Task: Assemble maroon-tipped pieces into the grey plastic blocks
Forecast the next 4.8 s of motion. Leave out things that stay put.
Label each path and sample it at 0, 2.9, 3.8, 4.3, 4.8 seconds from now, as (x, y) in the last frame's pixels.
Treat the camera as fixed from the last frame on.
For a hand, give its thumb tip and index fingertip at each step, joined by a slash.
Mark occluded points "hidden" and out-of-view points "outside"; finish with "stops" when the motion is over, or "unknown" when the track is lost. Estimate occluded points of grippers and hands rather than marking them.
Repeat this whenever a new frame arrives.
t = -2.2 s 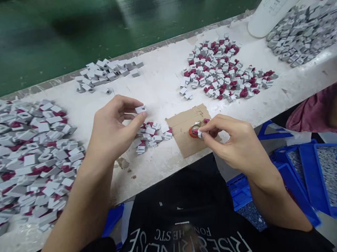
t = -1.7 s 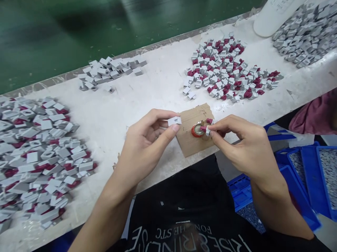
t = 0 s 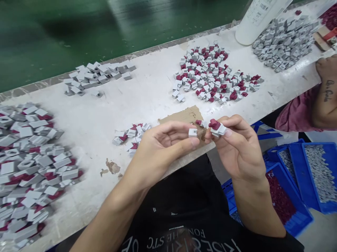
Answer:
white plastic squeeze bottle: (257, 19) (301, 81) (214, 166) stops
grey plastic block: (193, 132) hidden (103, 138) stops
maroon-tipped grey piece: (218, 127) hidden (101, 132) stops
left hand: (207, 140)/(200, 134) (230, 126)/(222, 104) (242, 193)/(223, 165) (246, 194)/(228, 165) (246, 192)/(230, 166)
right hand: (220, 129)/(222, 127) (287, 84)/(292, 41) (214, 177)/(205, 141) (212, 173)/(206, 144) (215, 170)/(209, 145)

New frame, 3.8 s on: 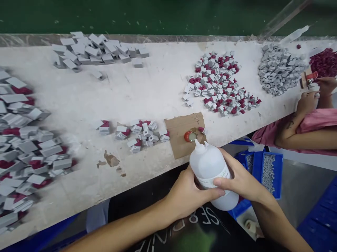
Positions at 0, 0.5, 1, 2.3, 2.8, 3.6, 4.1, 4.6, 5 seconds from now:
left hand: (226, 194)/(213, 169) (230, 195)/(217, 170) (231, 195)/(219, 171) (233, 195)/(223, 174) (234, 197)/(226, 179) (232, 193)/(223, 175) stops
right hand: (210, 182)/(202, 147) (210, 178)/(202, 150) (212, 176)/(205, 152) (212, 177)/(206, 156) stops

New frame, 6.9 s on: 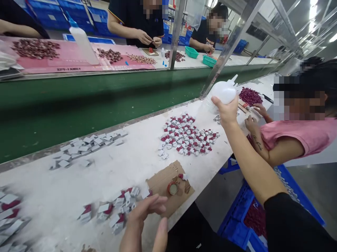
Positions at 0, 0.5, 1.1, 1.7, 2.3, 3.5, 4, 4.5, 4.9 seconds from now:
white plastic squeeze bottle: (219, 99) (202, 100) (201, 107) stops
grey plastic block: hidden hidden hidden hidden (150, 176) (162, 211) stops
maroon-tipped grey piece: hidden hidden (204, 157) (207, 167) (197, 168) (185, 193) (184, 193) (185, 193) (192, 190)
right hand: (211, 97)/(224, 91) (195, 96)/(209, 90) (203, 156)/(199, 154) (204, 168)/(202, 166) (200, 170)/(192, 171) (187, 193)/(187, 192) (186, 194)/(186, 192) (187, 195)/(186, 193) (193, 190)/(195, 190)

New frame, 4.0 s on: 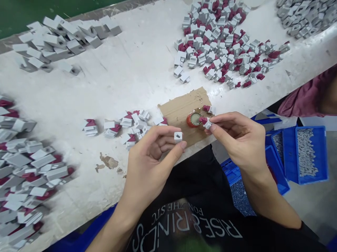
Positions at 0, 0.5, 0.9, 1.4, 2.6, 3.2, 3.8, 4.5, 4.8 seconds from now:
grey plastic block: (178, 137) (181, 135) (179, 135) (194, 130) (193, 140) hidden hidden hidden hidden
maroon-tipped grey piece: (205, 122) (207, 122) (218, 121) (223, 128) (201, 142) hidden hidden hidden hidden
grey plastic block: hidden hidden hidden hidden hidden hidden hidden (105, 86) (118, 88)
maroon-tipped grey piece: hidden hidden hidden hidden hidden (233, 91) (225, 107) (226, 113) (226, 112)
left hand: (188, 141)/(183, 133) (185, 138)/(188, 129) (185, 136)/(186, 131) (202, 131)/(200, 127) (197, 145)/(201, 140) (83, 137)/(88, 127) (81, 77)/(83, 78) (109, 90)/(109, 85) (126, 94)/(119, 85)
right hand: (208, 125)/(209, 122) (210, 126)/(211, 122) (219, 122)/(223, 122) (225, 130)/(228, 128) (202, 147)/(202, 143) (231, 95)/(228, 89) (229, 106)/(231, 92) (232, 115)/(225, 115) (232, 117)/(224, 115)

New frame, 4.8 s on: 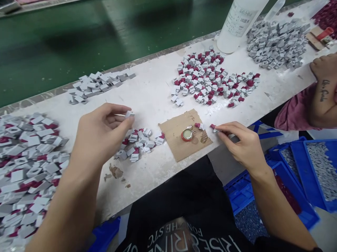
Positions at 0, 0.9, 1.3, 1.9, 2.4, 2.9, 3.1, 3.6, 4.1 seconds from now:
grey plastic block: (130, 114) (174, 137) (181, 133) (193, 134) (190, 141) hidden hidden hidden hidden
maroon-tipped grey piece: (214, 128) (194, 136) (204, 133) (205, 135) (197, 142) hidden hidden hidden hidden
maroon-tipped grey piece: hidden hidden hidden hidden hidden (233, 103) (229, 104) (226, 114) (224, 120)
left hand: (135, 118)/(131, 112) (180, 142)/(177, 136) (186, 137)/(183, 132) (200, 138)/(196, 132) (197, 145)/(197, 140) unknown
right hand: (220, 132)/(213, 131) (201, 139)/(195, 138) (205, 134)/(206, 132) (206, 135)/(207, 133) (199, 144)/(197, 142) (238, 106)/(234, 99) (231, 109)/(228, 106) (227, 115)/(230, 114) (225, 122)/(224, 119)

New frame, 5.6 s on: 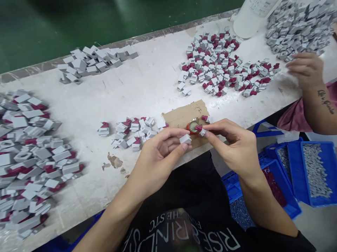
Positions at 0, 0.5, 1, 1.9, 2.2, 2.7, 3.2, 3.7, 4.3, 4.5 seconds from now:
grey plastic block: (185, 139) (194, 127) (199, 127) (137, 126) (120, 126) hidden hidden hidden hidden hidden
maroon-tipped grey piece: (201, 130) (214, 127) (211, 128) (145, 126) (126, 125) hidden hidden hidden hidden hidden
grey plastic block: hidden hidden hidden hidden hidden hidden (127, 91) (129, 95) (197, 138) (194, 137)
maroon-tipped grey piece: hidden hidden hidden (248, 93) (239, 98) (233, 116) (229, 114) (224, 110) (209, 142) (205, 142)
left hand: (193, 142)/(192, 134) (201, 131)/(196, 127) (211, 131)/(203, 126) unknown
right hand: (205, 132)/(201, 129) (215, 128)/(216, 124) (212, 131)/(215, 126) (252, 96)/(255, 86) (245, 104)/(240, 100) (229, 121)/(238, 119) (224, 115)/(227, 115) (231, 115)/(228, 114) (211, 144)/(215, 143) (207, 146)/(210, 145)

